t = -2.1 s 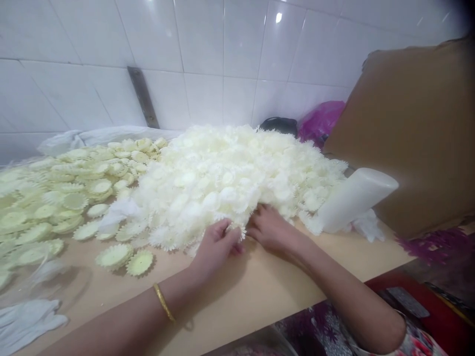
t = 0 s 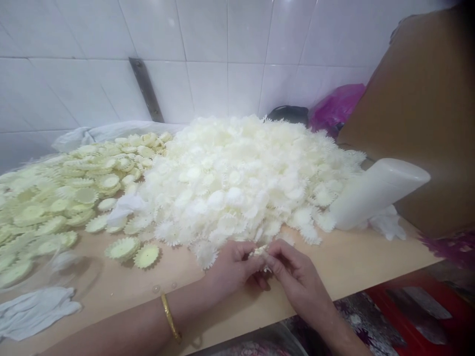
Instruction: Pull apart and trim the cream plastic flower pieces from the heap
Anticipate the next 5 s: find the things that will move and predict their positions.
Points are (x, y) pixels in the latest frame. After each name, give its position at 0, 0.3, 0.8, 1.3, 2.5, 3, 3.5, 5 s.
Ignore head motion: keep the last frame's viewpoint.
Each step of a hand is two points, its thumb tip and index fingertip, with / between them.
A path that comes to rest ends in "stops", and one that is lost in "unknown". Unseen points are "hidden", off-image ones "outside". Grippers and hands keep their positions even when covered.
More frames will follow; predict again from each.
cream plastic flower piece stack: (261, 255) (269, 257) (262, 258) (258, 254) (266, 255) (268, 261) (266, 256) (269, 260)
left hand: (274, 259)/(273, 274) (274, 255)/(272, 279) (271, 252)/(265, 268) (273, 250)/(268, 273) (267, 251)/(267, 276) (269, 255)/(269, 272) (267, 250)/(264, 266) (271, 259)/(265, 273)
right hand: (269, 255)/(273, 271) (290, 247)/(291, 259) (303, 242)/(299, 245) (268, 267)/(268, 273) (326, 234)/(327, 242) (295, 251)/(299, 257) (282, 248)/(283, 252) (328, 231)/(326, 237)

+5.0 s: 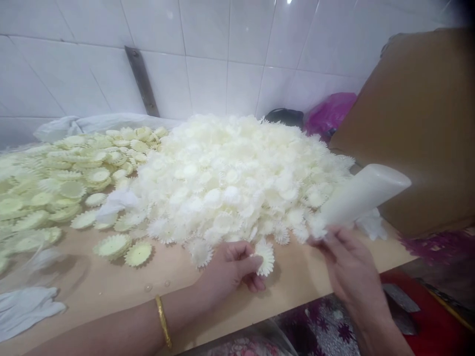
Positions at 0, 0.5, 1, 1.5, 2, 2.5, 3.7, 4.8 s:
cream plastic flower piece stack: (263, 259) (262, 272) (262, 265) (262, 260) (259, 259) (264, 262) (266, 263) (267, 257)
left hand: (265, 258)/(259, 271) (269, 260)/(269, 266) (265, 254)/(264, 259) (270, 260)/(264, 264) (266, 249)/(265, 268) (269, 257)/(262, 266) (271, 263)/(257, 267) (270, 256)/(262, 274)
right hand: (319, 231)/(317, 236) (285, 245)/(276, 260) (289, 245)/(287, 253) (288, 252)/(280, 250) (269, 266)/(262, 264) (275, 261)/(264, 263) (266, 269)/(278, 273) (320, 237)/(314, 245)

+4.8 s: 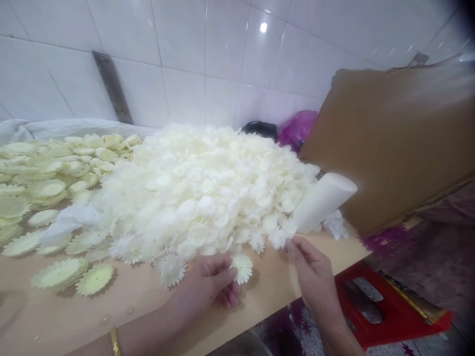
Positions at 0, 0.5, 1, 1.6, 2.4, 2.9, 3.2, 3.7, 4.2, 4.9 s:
left hand: (243, 267)/(236, 287) (244, 269)/(233, 284) (245, 274)/(240, 289) (245, 275)/(237, 288) (241, 273)/(233, 287) (242, 271)/(235, 282) (242, 271)/(239, 278) (243, 269)/(240, 276) (244, 273)/(229, 282) (246, 269)/(236, 278)
right hand: (289, 243)/(285, 251) (271, 256)/(267, 251) (245, 278)/(243, 291) (246, 279)/(245, 285) (299, 242)/(299, 251) (264, 258)/(262, 268) (276, 245)/(274, 248) (270, 257)/(264, 259) (250, 264)/(249, 279) (266, 233)/(267, 231)

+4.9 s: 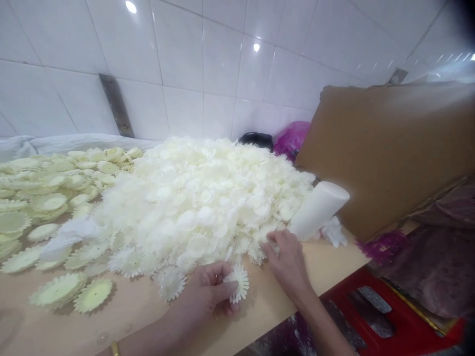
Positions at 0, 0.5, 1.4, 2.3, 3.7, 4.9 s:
cream plastic flower piece stack: (237, 284) (237, 284) (241, 284) (244, 278) (243, 290) (261, 318)
heap of cream plastic flowers: (203, 200) (203, 200) (203, 200) (203, 200) (203, 200) (218, 181)
left hand: (246, 280)/(237, 290) (241, 278)/(225, 291) (246, 291)/(239, 301) (243, 283)/(232, 292) (243, 290)/(231, 298) (219, 223)/(224, 206)
right hand: (266, 242)/(267, 240) (238, 292)/(240, 299) (243, 282)/(245, 297) (293, 245)/(294, 243) (279, 257)/(279, 267) (231, 208)/(240, 194)

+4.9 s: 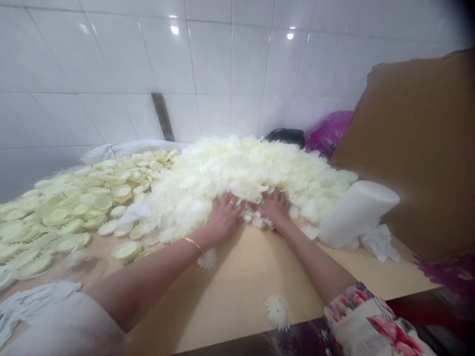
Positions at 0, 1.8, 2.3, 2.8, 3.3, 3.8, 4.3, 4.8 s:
pale yellow plastic flower stack: (148, 261) (148, 261) (153, 291) (148, 310) (239, 269) (252, 257) (247, 247) (250, 269)
heap of cream plastic flowers: (241, 178) hidden (234, 193) stops
left hand: (241, 218)/(246, 202) (171, 290)/(182, 282) (140, 295)/(137, 312) (150, 301)/(142, 313) (244, 248)/(242, 261) (252, 258)/(254, 254) (241, 248)/(241, 249) (254, 264)/(259, 266)

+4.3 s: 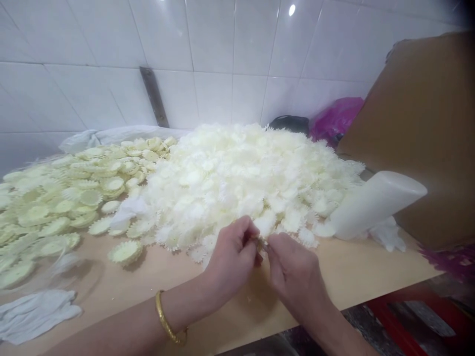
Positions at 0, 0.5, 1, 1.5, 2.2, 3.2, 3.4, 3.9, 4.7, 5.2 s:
pale yellow plastic flower stack: (262, 243) (270, 268) (263, 244) (271, 245) (260, 232) (266, 241) (272, 240) (274, 239) (269, 247) (269, 245)
left hand: (259, 245)/(259, 247) (279, 264)/(281, 265) (268, 235)/(264, 244) (272, 243)/(269, 239) (261, 226)/(265, 225) (266, 236)/(264, 246) (267, 238)/(268, 232) (276, 252)/(279, 237) (271, 234)/(266, 265) (270, 241)/(266, 259)
right hand: (275, 248)/(274, 265) (279, 267)/(277, 277) (277, 245)/(268, 237) (279, 242)/(281, 261) (273, 233)/(267, 229) (277, 241)/(278, 243) (283, 235)/(285, 255) (282, 236)/(286, 254) (277, 246)/(271, 246) (278, 243)/(276, 231)

